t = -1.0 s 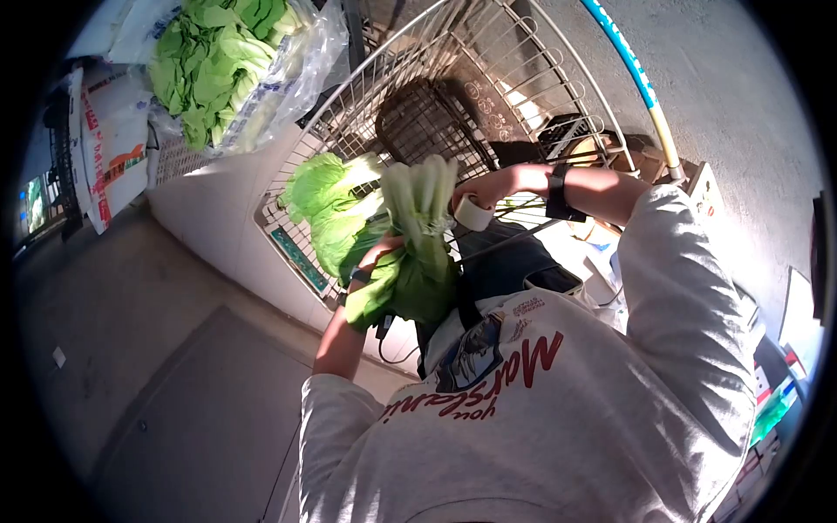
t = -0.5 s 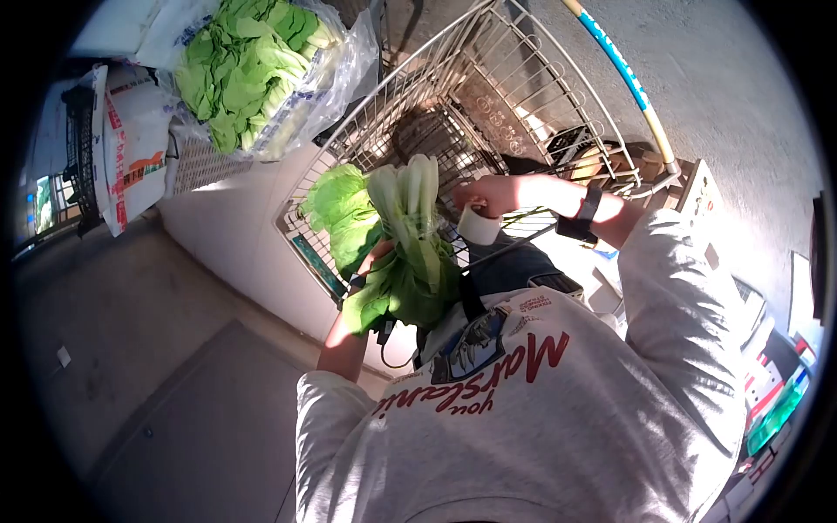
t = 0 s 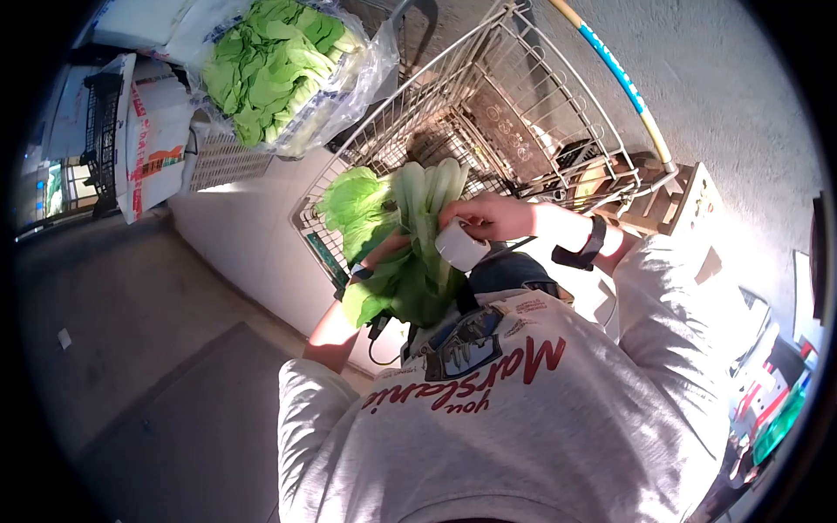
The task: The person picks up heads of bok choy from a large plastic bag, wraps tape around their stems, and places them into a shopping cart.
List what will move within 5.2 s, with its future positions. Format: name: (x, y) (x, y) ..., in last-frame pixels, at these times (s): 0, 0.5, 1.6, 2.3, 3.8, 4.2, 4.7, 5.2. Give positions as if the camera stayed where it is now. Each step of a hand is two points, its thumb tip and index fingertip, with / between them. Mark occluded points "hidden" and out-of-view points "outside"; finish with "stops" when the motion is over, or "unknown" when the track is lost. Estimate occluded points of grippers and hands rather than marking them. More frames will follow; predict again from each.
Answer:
bunch of bok choy: (418, 251) (419, 265) (454, 219) (361, 137) (377, 134) (365, 126) (366, 108) (358, 109)
white tape roll: (462, 246) (476, 275) (516, 197) (427, 176) (429, 153) (443, 137) (454, 118) (458, 110)
left hand: (414, 235)/(429, 217) (428, 243)/(440, 222) (304, 220)/(315, 211) (378, 152)/(380, 134) (400, 163)/(379, 135) (391, 181)/(364, 143) (368, 179)/(359, 138) (380, 187)/(383, 145)
right hand: (473, 230)/(450, 223) (480, 251)/(452, 263) (498, 197)/(487, 198) (425, 156)/(415, 144) (435, 143)/(420, 131) (442, 135)/(423, 128) (459, 115)/(441, 97) (445, 129)/(416, 127)

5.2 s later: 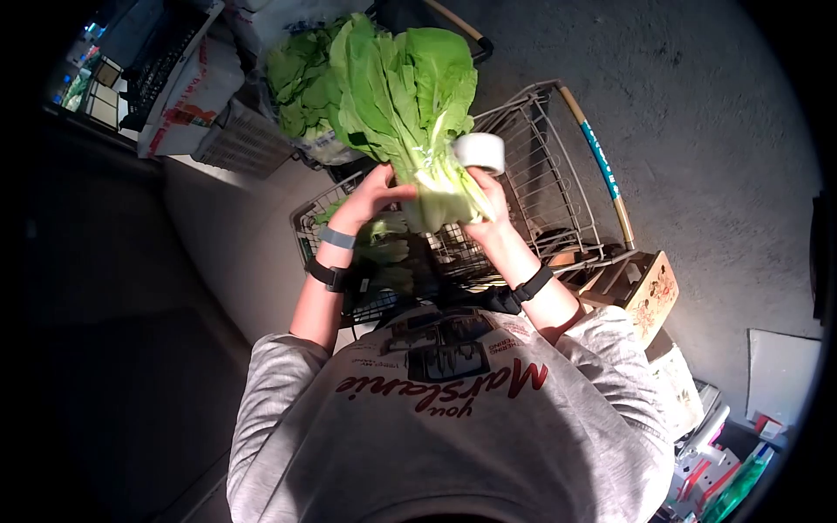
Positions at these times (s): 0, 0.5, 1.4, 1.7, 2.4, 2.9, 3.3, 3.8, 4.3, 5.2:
bunch of bok choy: (413, 128) (391, 145) (420, 133) (395, 148) (371, 143) (348, 155) (309, 193) (353, 210) (353, 207) (324, 200)
white tape roll: (480, 153) (455, 192) (477, 163) (452, 175) (436, 195) (429, 208) (462, 209) (453, 256) (443, 246) (408, 210)
loose bok choy leaf: hidden hidden hidden hidden hidden hidden (419, 213) (419, 213) (419, 215) (475, 98)
left hand: (413, 185)/(420, 160) (419, 170)/(420, 153) (410, 165)/(412, 173) (427, 181)/(420, 170) (419, 167)/(413, 167) (396, 170)/(387, 163) (335, 214)/(328, 204) (366, 242)/(373, 241) (364, 226)/(369, 234) (106, 366)/(109, 354)
right hand: (467, 164)/(446, 157) (465, 177)/(450, 160) (474, 156)/(466, 145) (454, 168)/(449, 161) (429, 186)/(439, 176) (413, 182)/(413, 170) (467, 203)/(472, 195) (447, 241)/(449, 240) (423, 225)/(423, 226) (497, 109)/(494, 112)

